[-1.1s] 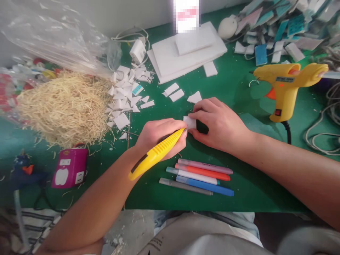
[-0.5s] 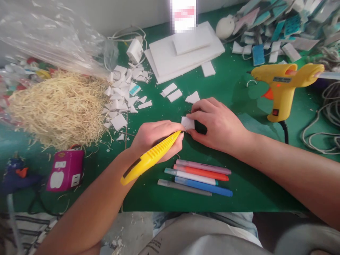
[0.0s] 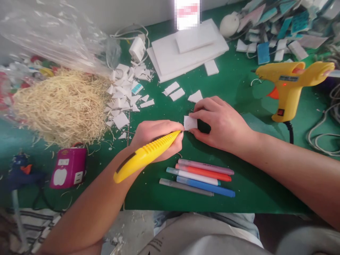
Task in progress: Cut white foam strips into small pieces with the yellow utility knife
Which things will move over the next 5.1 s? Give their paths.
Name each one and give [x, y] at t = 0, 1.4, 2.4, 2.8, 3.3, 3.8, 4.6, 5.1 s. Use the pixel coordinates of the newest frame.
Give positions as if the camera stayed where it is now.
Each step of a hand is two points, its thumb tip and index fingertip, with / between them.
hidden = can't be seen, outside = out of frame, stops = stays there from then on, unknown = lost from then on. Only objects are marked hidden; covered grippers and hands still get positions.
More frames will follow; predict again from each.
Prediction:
yellow utility knife: [147, 155] [163, 154] [139, 162] [144, 152] [148, 150] [147, 151] [150, 143] [155, 152]
left hand: [179, 132]/[182, 133] [187, 130]/[191, 131] [177, 129]/[182, 126] [181, 128]/[182, 125] [182, 128]/[185, 126] [182, 128]/[185, 128] [185, 128]/[187, 127] [185, 129]/[188, 128]

